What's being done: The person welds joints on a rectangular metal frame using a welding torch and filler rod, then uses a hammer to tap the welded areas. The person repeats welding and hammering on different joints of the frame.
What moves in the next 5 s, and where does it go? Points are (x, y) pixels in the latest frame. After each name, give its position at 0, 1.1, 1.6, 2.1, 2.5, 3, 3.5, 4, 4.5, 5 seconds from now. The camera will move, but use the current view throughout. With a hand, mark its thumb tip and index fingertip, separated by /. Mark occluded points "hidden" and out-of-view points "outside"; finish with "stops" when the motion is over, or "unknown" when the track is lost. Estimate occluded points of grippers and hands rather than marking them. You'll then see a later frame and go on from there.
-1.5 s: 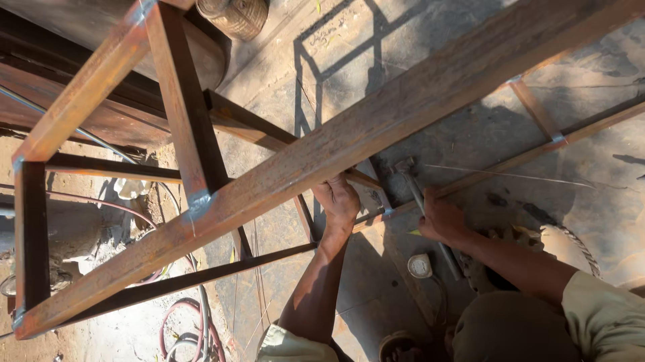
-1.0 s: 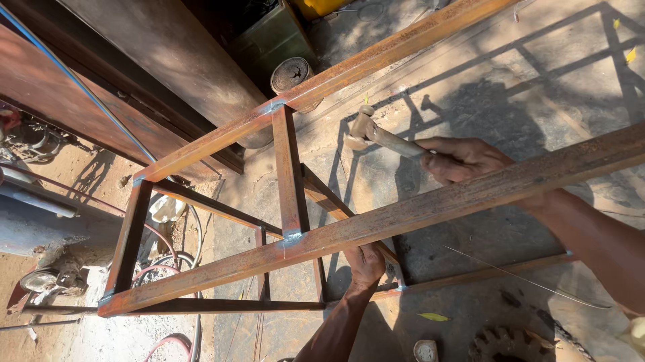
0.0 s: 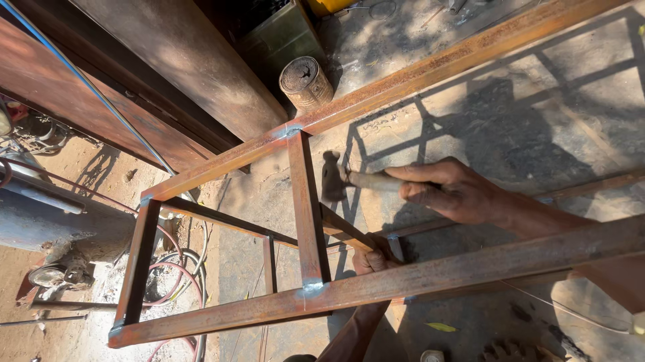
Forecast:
rusty metal tube frame: (328, 241) (427, 288) (391, 303) (361, 260) (342, 282) (338, 281) (339, 281) (373, 253) (418, 206) (427, 180)
metal-handled hammer: (368, 181) (514, 212) (505, 250) stops
thin filler rod: (559, 307) hidden hidden (428, 304) (428, 317) (428, 317) (432, 328) (444, 345) (541, 319) outside
left hand: (377, 252)/(384, 243) (376, 257)/(376, 251) (373, 260)/(381, 254) (401, 244)/(406, 229) (391, 247)/(403, 228) (397, 248)/(414, 244) (400, 248)/(416, 243) (404, 243)/(415, 224) (400, 238)/(412, 213) (407, 229)/(419, 224)
right hand: (405, 191)/(387, 167) (519, 226)/(531, 225) (498, 294)/(504, 284) (425, 308)/(426, 303) (423, 321)/(423, 307) (422, 319)/(419, 306) (424, 319)/(420, 301) (434, 315)/(433, 316) outside/(424, 331) (417, 344)/(388, 291)

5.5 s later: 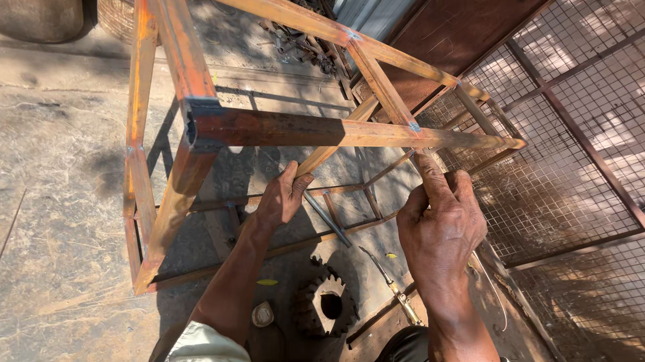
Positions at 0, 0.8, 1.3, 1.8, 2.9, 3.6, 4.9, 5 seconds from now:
rusty metal tube frame: (328, 146) (326, 152) (323, 148) (312, 154) (305, 153) (308, 158) (255, 226) (255, 226)
metal-handled hammer: (324, 216) (324, 216) (324, 216) (324, 216) (316, 199) (369, 178) hidden hidden
thin filler rod: (472, 251) (471, 251) (481, 248) (482, 256) hidden (327, 269) stops
left hand: (309, 175)/(302, 178) (318, 175)/(306, 147) (317, 172)/(310, 149) (308, 176)/(298, 152) (302, 171)/(300, 159) (309, 165)/(308, 171) (245, 247)/(240, 246) (259, 288)/(260, 283)
right hand: (426, 188)/(422, 154) (427, 188)/(424, 157) (425, 190)/(422, 157) (424, 234)/(412, 208) (308, 206)/(314, 194) (352, 165)/(357, 154) outside outside

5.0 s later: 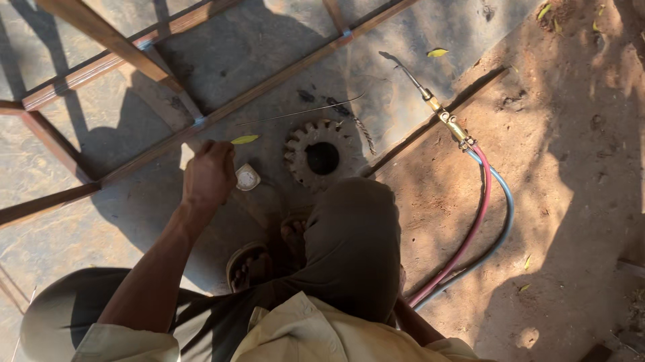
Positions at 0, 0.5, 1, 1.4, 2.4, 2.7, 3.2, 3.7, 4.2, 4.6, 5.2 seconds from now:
thin filler rod: (307, 111) (324, 104) (249, 146) (101, 174) (20, 230) (52, 189) (99, 177) (120, 173) (125, 171) (127, 170) (130, 170)
brass welding torch: (443, 116) (440, 109) (444, 124) (427, 178) (390, 171) (289, 130) (261, 149) stops
left hand: (228, 149)/(228, 142) (288, 116)/(286, 109) (217, 166)/(218, 138) (157, 174)/(154, 165) (125, 169)/(113, 172) (129, 132)/(110, 133) (142, 121)/(134, 126) (149, 126)/(142, 127) stops
right hand: (370, 260)/(371, 267) (441, 146)/(459, 121) (451, 149)/(457, 137) (426, 192)/(424, 198) (391, 171)/(384, 173) (309, 134)/(315, 152) (267, 146)/(274, 160) (263, 143)/(267, 159) stops

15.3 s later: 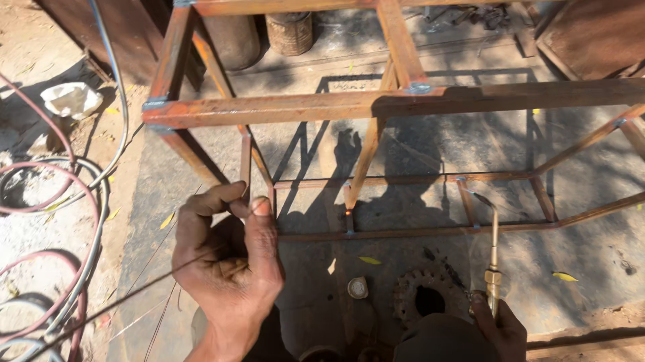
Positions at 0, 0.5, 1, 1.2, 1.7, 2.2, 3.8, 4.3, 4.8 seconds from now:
rusty metal tube frame: (373, 146) (373, 146) (357, 202) (356, 213) (366, 208) (370, 198) hidden (368, 216) (362, 199)
thin filler rod: (176, 269) (183, 243) (234, 208) (239, 214) (206, 268) (211, 266) hidden hidden (196, 229)
brass welding torch: (493, 280) (506, 288) (507, 296) (503, 299) (507, 295) (510, 279) (513, 296) (503, 297) (506, 229)
left hand: (255, 214)/(243, 203) (209, 212)/(186, 198) (221, 176)/(223, 179) (223, 182)/(226, 177) (222, 185)/(216, 195) (248, 198)/(216, 194) unknown
right hand: (478, 298)/(475, 298) (487, 304)/(488, 310) (489, 308)/(488, 312) (486, 311)/(483, 323) (490, 311)/(488, 314) (491, 295)/(485, 286) (495, 309)/(492, 309) (488, 310)/(484, 311) (490, 247)/(485, 249)

